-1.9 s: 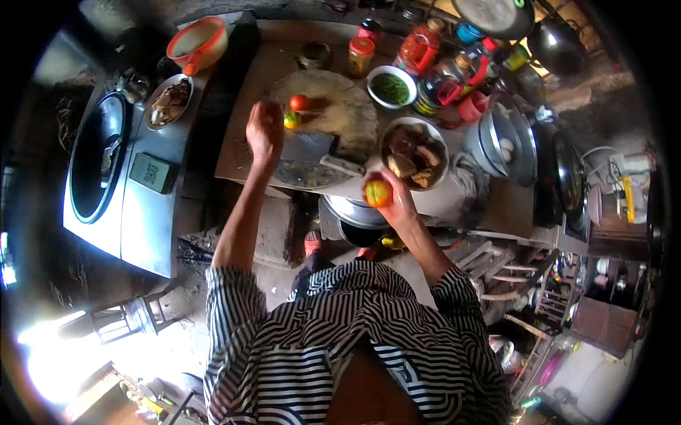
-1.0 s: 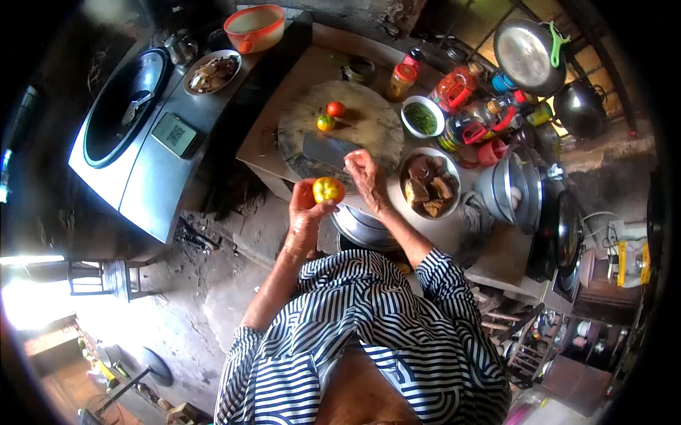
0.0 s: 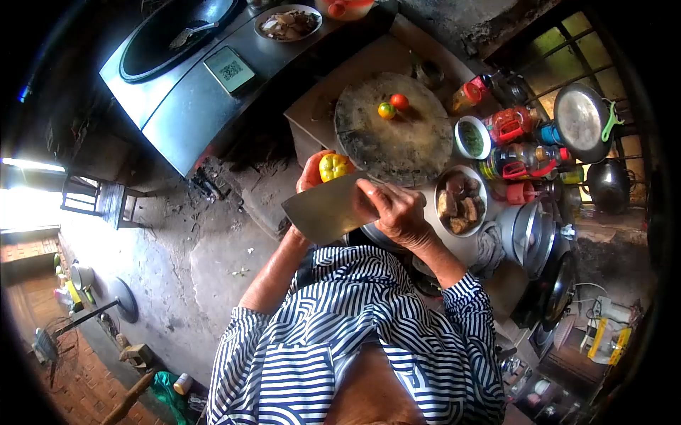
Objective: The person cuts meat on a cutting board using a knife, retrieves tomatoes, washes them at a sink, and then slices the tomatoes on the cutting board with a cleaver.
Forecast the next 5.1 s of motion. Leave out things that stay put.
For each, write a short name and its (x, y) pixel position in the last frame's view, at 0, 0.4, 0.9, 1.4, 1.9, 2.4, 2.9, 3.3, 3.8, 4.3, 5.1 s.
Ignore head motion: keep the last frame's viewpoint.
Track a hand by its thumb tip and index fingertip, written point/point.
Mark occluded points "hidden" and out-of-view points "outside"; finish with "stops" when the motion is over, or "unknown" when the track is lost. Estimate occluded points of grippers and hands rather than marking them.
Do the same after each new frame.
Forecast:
large yellow-orange tomato: (335, 168) (326, 176) (314, 181) (324, 179) (319, 182) (389, 158) (416, 153) (406, 150) (500, 241) (486, 221) (476, 220)
steel cleaver: (328, 208) (320, 218) (334, 208) (334, 218) (403, 174) (454, 189) (486, 259) (481, 265) (498, 294) (457, 255) (471, 256)
left hand: (340, 178)/(333, 153) (332, 184)/(322, 162) (324, 190)/(310, 166) (336, 188)/(322, 165) (334, 187)/(323, 169) (396, 167)/(394, 149) (419, 155)/(416, 142) (423, 154)/(419, 139) (499, 257)/(510, 229) (487, 240)/(496, 207) (477, 242)/(483, 208)
right hand: (377, 200)/(366, 178) (363, 207)/(355, 188) (372, 193)/(366, 174) (372, 202)/(367, 186) (408, 201)/(410, 216) (447, 219)/(445, 223) (470, 274)/(465, 271) (466, 280)/(462, 274) (497, 295)/(519, 290) (474, 261)/(493, 253) (485, 261)/(500, 254)

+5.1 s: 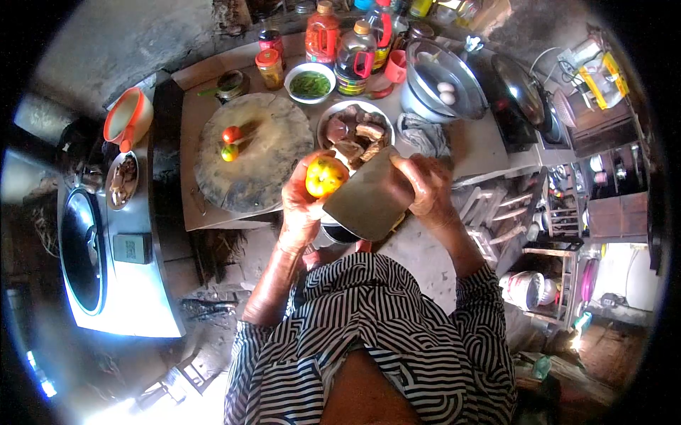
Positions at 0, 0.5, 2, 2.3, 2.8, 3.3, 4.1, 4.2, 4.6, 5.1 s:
large yellow-orange tomato: (326, 176) (334, 165) (302, 191) (306, 189) (314, 185) (310, 190) (296, 192) (310, 200) (365, 232) (380, 242)
steel cleaver: (368, 197) (344, 207) (329, 216) (321, 222) (327, 227) (340, 205) (292, 232) (305, 230) (429, 187) (422, 236)
left hand: (340, 196)/(328, 153) (352, 176)/(340, 146) (325, 207)/(310, 171) (326, 204)/(316, 172) (335, 207)/(325, 169) (330, 215)/(325, 176) (313, 223)/(309, 185) (319, 238)/(317, 193) (375, 257)/(376, 215) (388, 266)/(380, 219)
right hand: (390, 181)/(395, 162) (373, 188)/(372, 166) (349, 193)/(349, 171) (347, 195)/(348, 173) (351, 195)/(349, 173) (362, 183)/(360, 164) (327, 222)/(313, 185) (333, 226)/(324, 188) (413, 220)/(410, 218) (433, 238)/(436, 216)

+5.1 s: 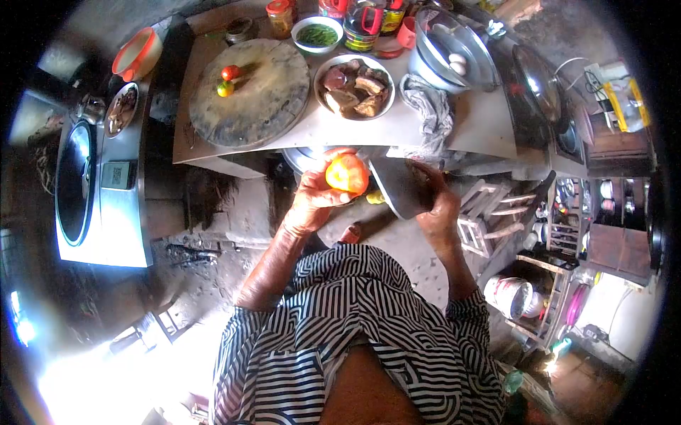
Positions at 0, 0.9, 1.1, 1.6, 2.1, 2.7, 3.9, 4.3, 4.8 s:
large yellow-orange tomato: (347, 174) (339, 162) (338, 159) (342, 161) (346, 154) (354, 156) (366, 158) (366, 156) (371, 162)
steel cleaver: (401, 186) (333, 223) (335, 221) (347, 211) (342, 204) (347, 200) (355, 209) (366, 194) (373, 195)
left hand: (352, 202)/(352, 152) (352, 184)/(343, 137) (354, 179)/(343, 135) (357, 177)/(349, 140) (359, 168)/(351, 134) (366, 169)/(357, 135) (373, 173)/(368, 143) (384, 193)/(366, 145) (395, 206)/(381, 159)
right hand: (414, 192)/(419, 165) (365, 206)/(364, 177) (366, 203)/(363, 174) (374, 187)/(374, 161) (370, 189)/(375, 163) (378, 204)/(382, 160) (383, 202)/(388, 164) (394, 194)/(403, 156) (398, 202)/(409, 175)

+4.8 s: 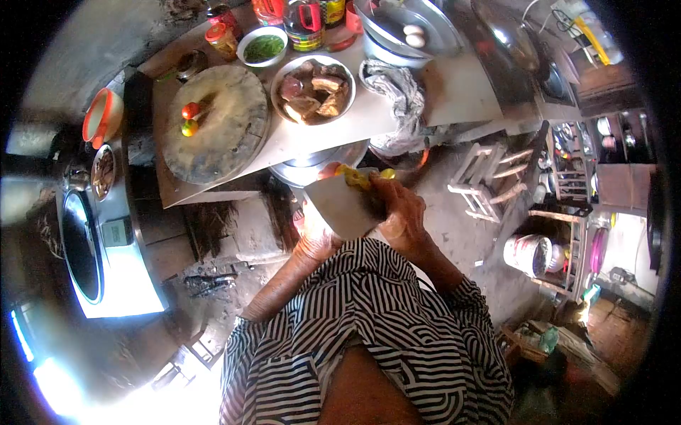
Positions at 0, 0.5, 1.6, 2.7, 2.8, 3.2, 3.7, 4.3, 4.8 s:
large yellow-orange tomato: (333, 172) (357, 190) (299, 181) (220, 125) stops
steel cleaver: (345, 204) (391, 198) (391, 184) (241, 118) (239, 116) (215, 117) (215, 118) (203, 115) (217, 117)
left hand: (369, 211)/(343, 166) (356, 196)/(367, 183) (309, 186)/(299, 165) (225, 130)/(216, 117) (222, 131)/(214, 120) (215, 126)/(215, 122) (217, 125)/(217, 124) stops
right hand: (374, 205)/(377, 175) (417, 198)/(414, 187) (406, 206)/(408, 202) (255, 136)/(259, 128) (255, 133)/(258, 123) (238, 127)/(238, 115) (237, 124)/(237, 115) (221, 120)/(227, 117) (234, 127)/(239, 120)

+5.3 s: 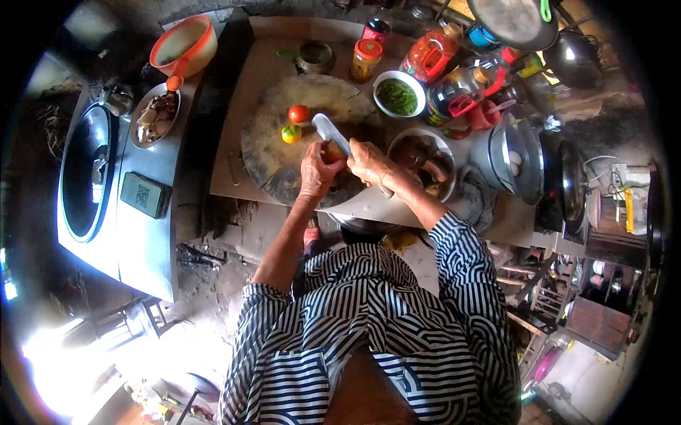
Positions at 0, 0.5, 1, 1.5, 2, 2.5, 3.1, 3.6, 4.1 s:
large yellow-orange tomato: (333, 153) (313, 163) (342, 164) (332, 167) (333, 158) (327, 154) (341, 178) (346, 184) (346, 186)
steel cleaver: (332, 134) (330, 136) (320, 203) (332, 200) (327, 189) (327, 171) (379, 165) (382, 172) (379, 171)
left hand: (342, 159)/(328, 143) (313, 175)/(312, 149) (324, 165)/(342, 151) (332, 179)/(337, 159) (333, 182)/(328, 155) (340, 183)/(327, 155) (338, 191)/(344, 158) (342, 198)/(349, 168) (342, 197)/(350, 170)
right hand: (349, 159)/(356, 157) (351, 166)/(352, 157) (372, 207)/(358, 185) (379, 202)/(369, 182) (376, 205)/(369, 181) (373, 206)/(369, 188) (401, 209)/(400, 208) (399, 209)/(403, 212) (396, 210)/(405, 215)

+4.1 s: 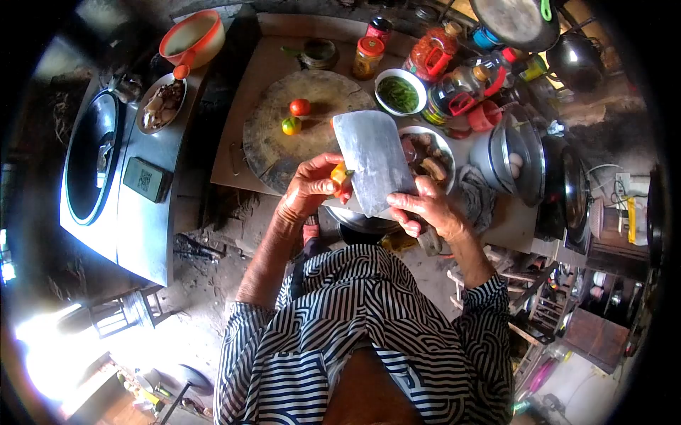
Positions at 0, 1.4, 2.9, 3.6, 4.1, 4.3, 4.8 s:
large yellow-orange tomato: (340, 174) (333, 166) (323, 150) stops
steel cleaver: (375, 160) (398, 191) (373, 179) (344, 148) (324, 133) (323, 131) (332, 140)
left hand: (336, 184)/(346, 159) (319, 165)/(343, 156) (326, 159)/(324, 141) (328, 152)/(327, 142) stops
right hand: (390, 200)/(399, 205) (415, 222)/(417, 222) (383, 203)/(386, 200) (367, 165)/(370, 164) (351, 166)/(358, 161) (344, 153)/(350, 154) (350, 156)/(356, 159)

